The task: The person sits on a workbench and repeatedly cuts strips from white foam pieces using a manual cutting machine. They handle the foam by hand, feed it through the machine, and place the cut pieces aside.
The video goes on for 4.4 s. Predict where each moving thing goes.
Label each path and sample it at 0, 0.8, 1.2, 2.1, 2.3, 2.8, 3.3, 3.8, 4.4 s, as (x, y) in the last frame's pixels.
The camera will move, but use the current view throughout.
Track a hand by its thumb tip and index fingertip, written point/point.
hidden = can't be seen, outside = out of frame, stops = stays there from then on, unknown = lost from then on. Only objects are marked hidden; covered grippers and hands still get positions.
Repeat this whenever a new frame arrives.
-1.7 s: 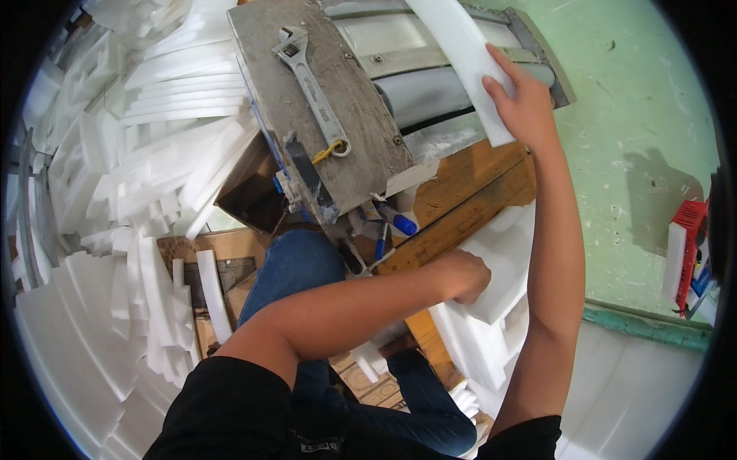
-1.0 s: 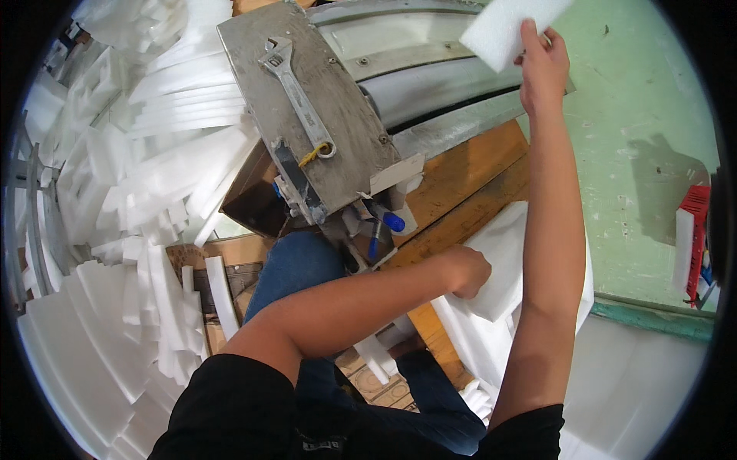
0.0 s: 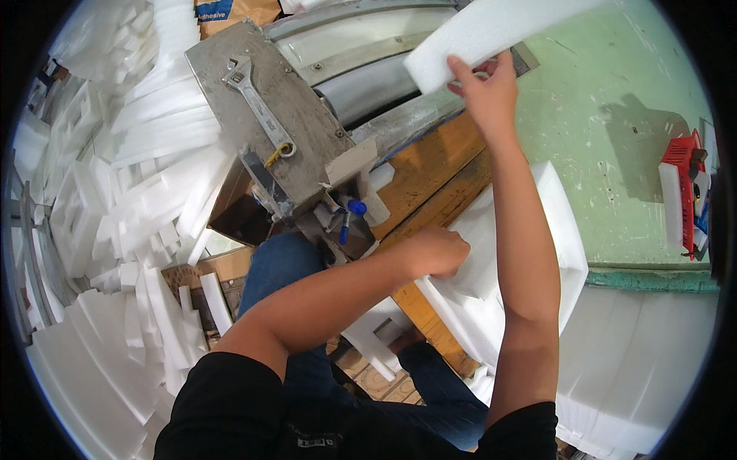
long white foam strip: (507, 23) (503, 70) (508, 223) (552, 72) (474, 3) outside (581, 142) (571, 328) (496, 319)
left hand: (444, 264)/(445, 259) (492, 203)/(492, 201) (469, 136)/(499, 148) (473, 175)/(473, 183) (473, 184)/(471, 185) (473, 203)/(468, 197) (482, 280)/(488, 240) (474, 268)/(476, 239) (485, 249)/(487, 227)
right hand: (449, 56)/(475, 54) (529, 94)/(502, 77) (521, 292)/(507, 274) (474, 85)/(487, 81) (429, 38)/(452, 37) (411, 32)/(438, 30) (596, 160)/(567, 142) (541, 371)/(548, 359) (511, 369)/(525, 350)

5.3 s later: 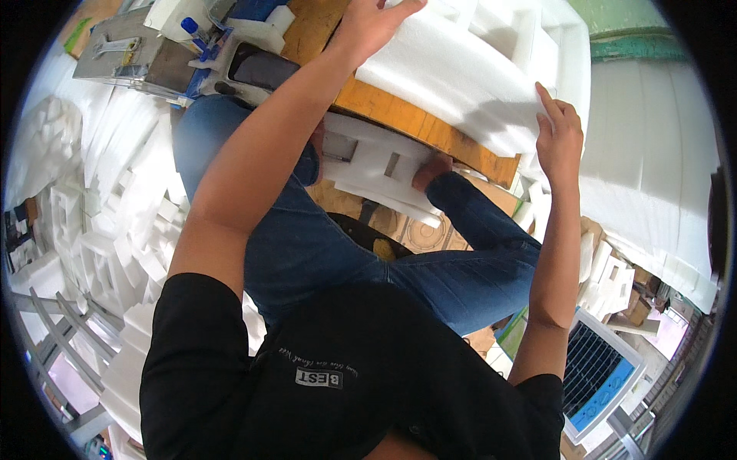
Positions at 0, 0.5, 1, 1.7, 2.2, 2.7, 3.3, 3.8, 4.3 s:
long white foam strip: (470, 63) (474, 60) (474, 56) (511, 102) (531, 118) (529, 108) (523, 104) (525, 107) (526, 100)
white foam frame with cutouts: (495, 29) (498, 39) (487, 51) (443, 22) (462, 17) outside (434, 7) (419, 13) (450, 54)
left hand: outside (435, 13)/outside (423, 12)/outside (523, 121)/(550, 135) (536, 106)/(558, 118) (535, 105)/(554, 114) (536, 109)/(554, 114) (541, 117)/(558, 121) (518, 65)/(545, 52)
right hand: (544, 118)/(537, 86) (539, 113)/(531, 84) (535, 111)/(530, 82) (577, 119)/(577, 109) (581, 118)/(580, 109) (582, 121)/(580, 110) (581, 122)/(579, 112) (580, 121)/(582, 112) (592, 123)/(594, 117)

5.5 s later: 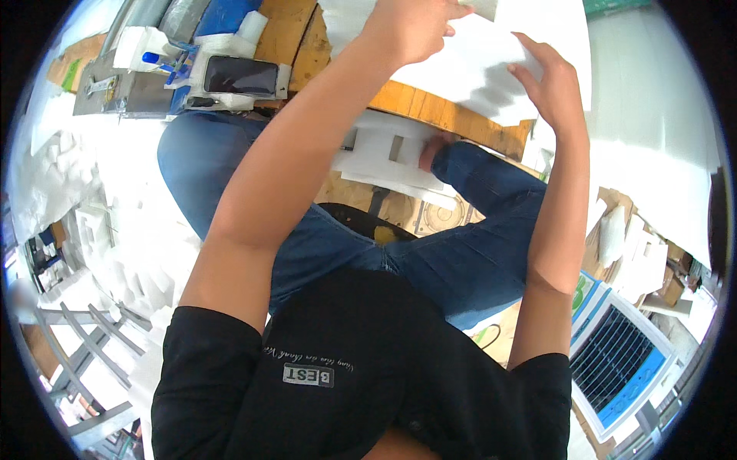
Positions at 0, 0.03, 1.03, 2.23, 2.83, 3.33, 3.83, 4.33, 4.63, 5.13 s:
long white foam strip: (472, 37) (470, 36) (427, 11) (446, 28) (455, 29) (448, 25) (442, 20) (457, 16) (452, 13) (444, 17)
white foam frame with cutouts: (489, 14) (487, 11) outside outside outside outside outside outside outside outside
left hand: (443, 27)/(462, 5) (443, 28)/(462, 5) outside outside outside outside outside outside outside outside
right hand: (507, 62)/(513, 32) (505, 61)/(513, 31) (485, 2)/outside (466, 4)/outside (485, 6)/(491, 27) (488, 10)/(495, 25) (497, 16)/(500, 17) (511, 16)/(517, 9) (508, 14)/(513, 11) (503, 17)/(508, 18)

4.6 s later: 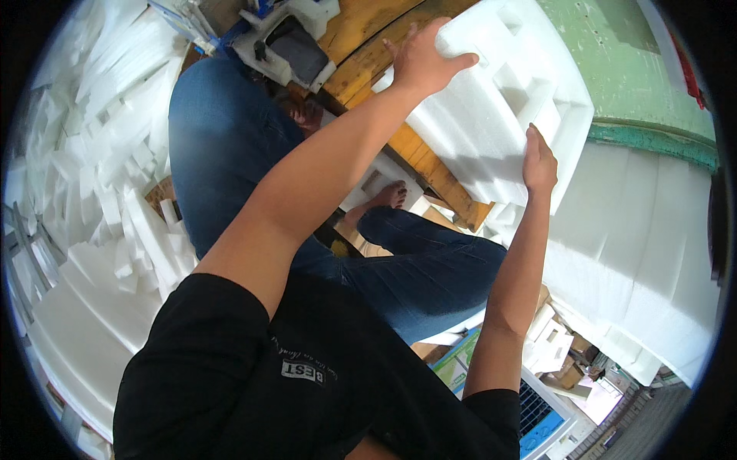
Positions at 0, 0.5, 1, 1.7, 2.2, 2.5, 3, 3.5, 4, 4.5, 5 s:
long white foam strip: (495, 109) (488, 109) (484, 106) (478, 114) (493, 136) (497, 134) (495, 139) (499, 139) (495, 123) (499, 118) (502, 112)
white foam frame with cutouts: (524, 83) (521, 83) (522, 86) (519, 95) (535, 111) (535, 113) (532, 115) (530, 112) (522, 99) (529, 97) (524, 90)
left hand: (476, 63)/(446, 21) (469, 62)/(439, 23) (465, 59)/(434, 19) (445, 42)/(422, 12) (438, 33)/(414, 8) (437, 31)/(412, 6) (437, 32)/(413, 11) (437, 38)/(420, 18) (462, 56)/(433, 22) (473, 56)/(445, 20) (476, 55)/(446, 18)
right hand: (532, 130)/(533, 126) (527, 131)/(526, 130) (527, 130)/(525, 128) (546, 146)/(569, 145) (524, 179)/(549, 192) (523, 178)/(547, 191) (523, 175)/(547, 194) (529, 182)/(544, 195) (556, 185)/(582, 192) (537, 143)/(545, 131) (543, 140)/(544, 129)

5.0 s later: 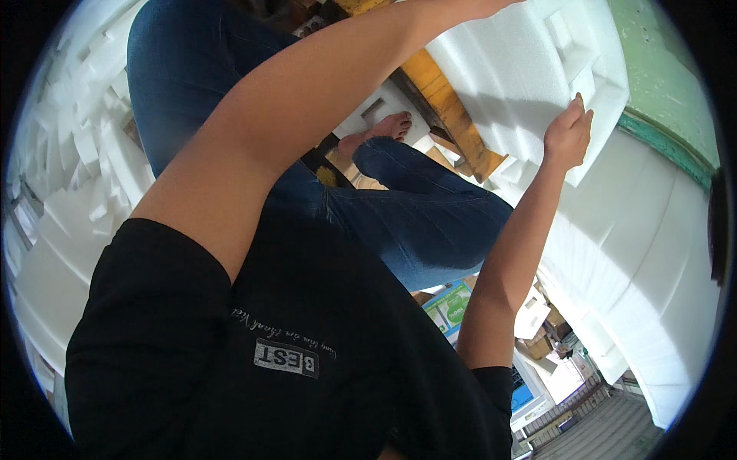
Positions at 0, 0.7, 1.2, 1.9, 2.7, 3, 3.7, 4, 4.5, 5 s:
long white foam strip: (544, 63) (545, 69) (546, 76) (527, 71) (529, 79) (531, 81) (624, 46) hidden hidden hidden
white foam frame with cutouts: (572, 48) (573, 56) (579, 67) (560, 63) (577, 75) (577, 73) (655, 84) (644, 72) (613, 38) (612, 44)
right hand: (580, 107)/(581, 96) (579, 107)/(578, 100) (576, 105)/(572, 105) (563, 98)/(564, 97) (557, 144)/(564, 164) (553, 139)/(562, 165) (530, 118)/(524, 111) (491, 36)/(477, 28) outside outside

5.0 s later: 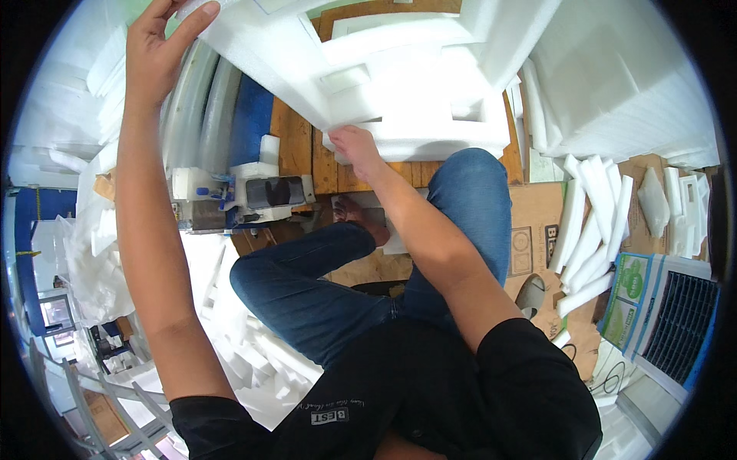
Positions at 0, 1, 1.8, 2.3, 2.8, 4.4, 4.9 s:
long white foam strip: (271, 69) (295, 75) (306, 70) (307, 82) (307, 84) hidden hidden
white foam frame with cutouts: (374, 29) (386, 11) (387, 20) (389, 21) (392, 19) (416, 25) (447, 33)
left hand: (203, 13)/outside outside outside outside outside (329, 92)/(315, 97) (329, 97)/(312, 100)
right hand: (333, 132)/(329, 134) outside outside outside outside unknown

